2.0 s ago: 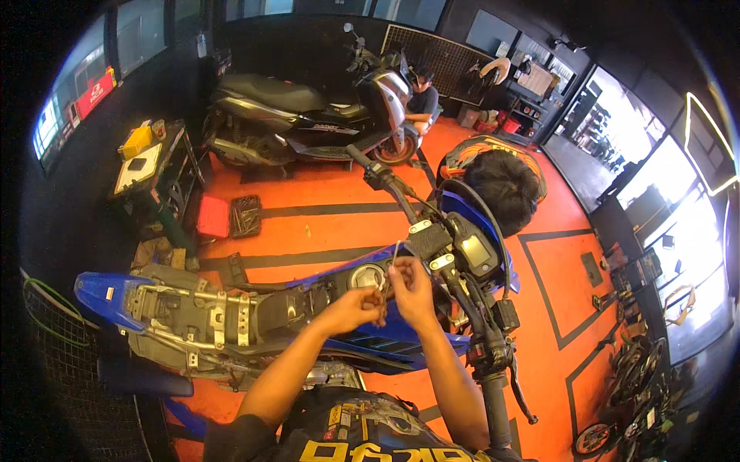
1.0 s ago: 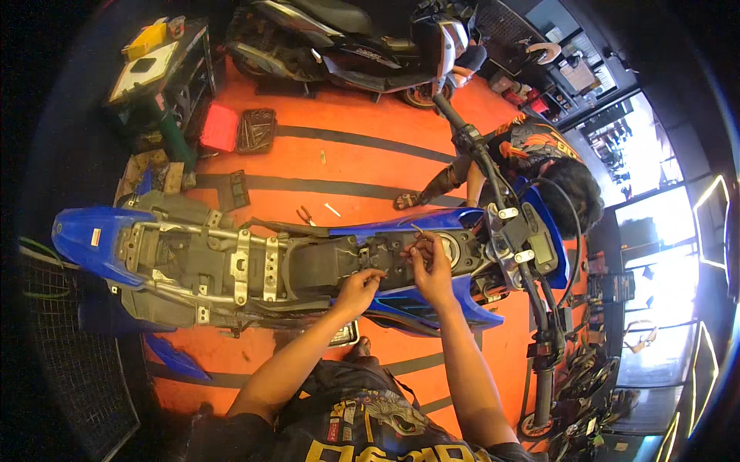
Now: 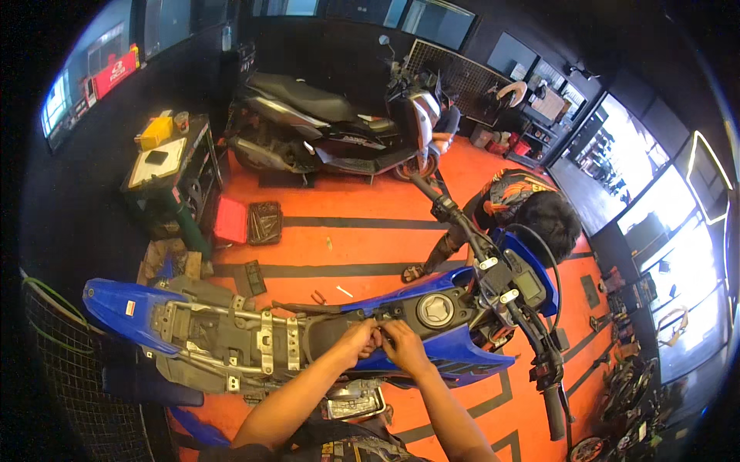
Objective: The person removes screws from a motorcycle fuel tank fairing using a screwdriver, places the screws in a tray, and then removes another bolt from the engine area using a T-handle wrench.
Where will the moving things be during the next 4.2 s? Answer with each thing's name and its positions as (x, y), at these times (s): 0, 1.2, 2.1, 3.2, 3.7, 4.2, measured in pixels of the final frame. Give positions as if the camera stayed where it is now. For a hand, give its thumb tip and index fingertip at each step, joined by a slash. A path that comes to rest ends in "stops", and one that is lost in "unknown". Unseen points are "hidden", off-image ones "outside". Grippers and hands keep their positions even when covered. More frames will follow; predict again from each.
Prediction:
L-shaped metal hex key: (379, 330) hidden hidden hidden hidden (418, 334)
left hand: (378, 320)/(379, 344) (377, 332)/(365, 332) (364, 315)/(367, 337) (370, 319)/(358, 335) (372, 320)/(363, 328) (384, 341)/(382, 336)

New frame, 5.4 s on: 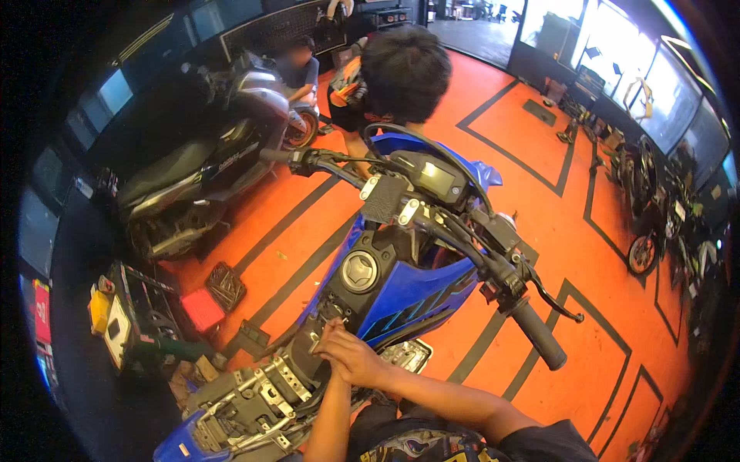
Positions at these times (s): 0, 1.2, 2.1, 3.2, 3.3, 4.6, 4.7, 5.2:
L-shaped metal hex key: (386, 308) hidden hidden (360, 371) stops
left hand: (334, 323)/(338, 323) (341, 349)/(352, 346) (351, 345)/(360, 351) (315, 355)/(346, 349) (316, 355)/(347, 350) (352, 349)/(362, 349) stops
right hand: (330, 358)/(319, 347) (360, 351)/(358, 345) (368, 375)/(364, 356) (352, 381)/(354, 370) (355, 383)/(356, 369) (359, 387)/(361, 376) (355, 384)/(358, 379) (357, 379)/(354, 380)

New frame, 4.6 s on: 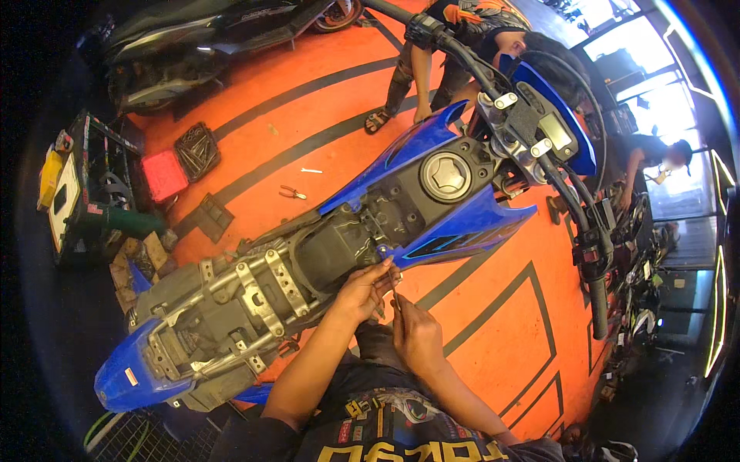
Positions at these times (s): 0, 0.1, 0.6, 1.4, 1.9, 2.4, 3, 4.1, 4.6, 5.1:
L-shaped metal hex key: (394, 293) (393, 294) (398, 291) (394, 292) (394, 288) (393, 290) (390, 287) (335, 306) (338, 311) (336, 318)
left hand: (385, 261)/(392, 264) (383, 262)/(391, 263) (384, 264)/(396, 263) (382, 262)/(390, 262) (385, 263)/(395, 265) (384, 261)/(397, 262) (382, 261)/(399, 262) (321, 277)/(334, 275) (325, 283)/(337, 280) (325, 291)/(335, 288)
right hand: (394, 313)/(398, 299) (395, 309)/(393, 301) (399, 302)/(391, 303) (398, 307)/(389, 300) (392, 317)/(397, 302) (400, 322)/(398, 297) (393, 301)/(384, 306) (381, 258)/(392, 255) (386, 261)/(393, 259) (380, 257)/(387, 254)

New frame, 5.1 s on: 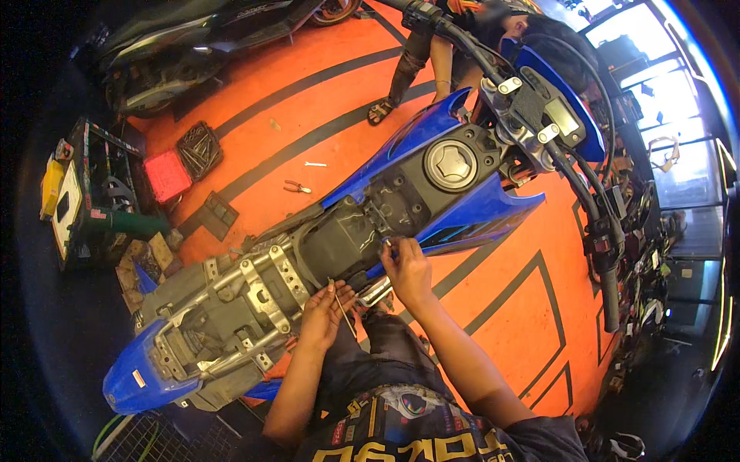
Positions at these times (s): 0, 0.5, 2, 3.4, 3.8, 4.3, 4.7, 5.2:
L-shaped metal hex key: (343, 313) (341, 321) (449, 366) (350, 303) (356, 306) (376, 318) hidden hidden
small silver fairing screw: (387, 243) (393, 250) (565, 404) (369, 293) hidden hidden hidden hidden
left hand: (331, 286)/(342, 283) (326, 293)/(337, 290) (454, 341)/(459, 341) (350, 291)/(354, 294) (349, 290)/(351, 294) (367, 324)/(359, 324) (383, 340)/(377, 338) (432, 280)/(427, 261)
right hand: (386, 249)/(394, 246) (393, 257)/(401, 252) (568, 404)/(565, 397) (372, 293)/(371, 295) (365, 309)/(363, 312) (376, 322)/(374, 326) (368, 308)/(368, 309) (396, 330)/(398, 328)

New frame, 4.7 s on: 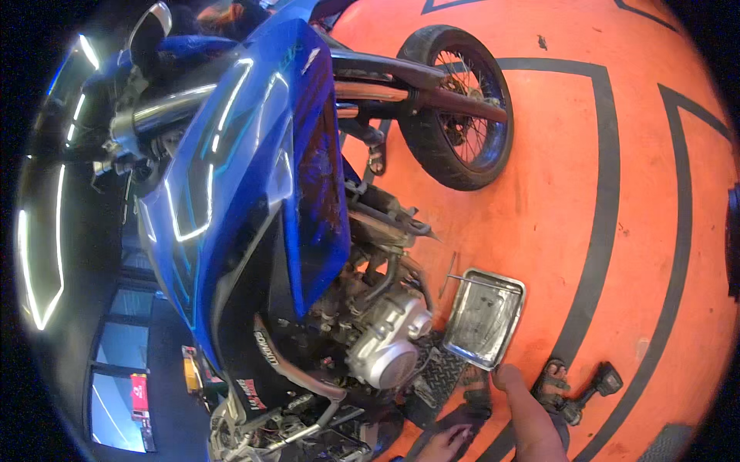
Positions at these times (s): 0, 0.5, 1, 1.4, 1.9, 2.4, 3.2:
long silver hex key: (487, 321) (487, 321) (487, 321) (487, 321) (487, 321) (483, 322) (470, 325)
left hand: (469, 434)/(471, 428) (335, 351)/(356, 315) (349, 318)/(335, 283) (385, 377)/(381, 356) (438, 402)/(441, 393) (451, 393)/(453, 384) (383, 378)/(393, 370)
right hand: (489, 375)/(498, 373) (544, 384)/(550, 377) (578, 427)/(574, 431) (555, 405)/(558, 405) (484, 349)/(485, 343) (486, 331)/(488, 327) (384, 388)/(385, 379)

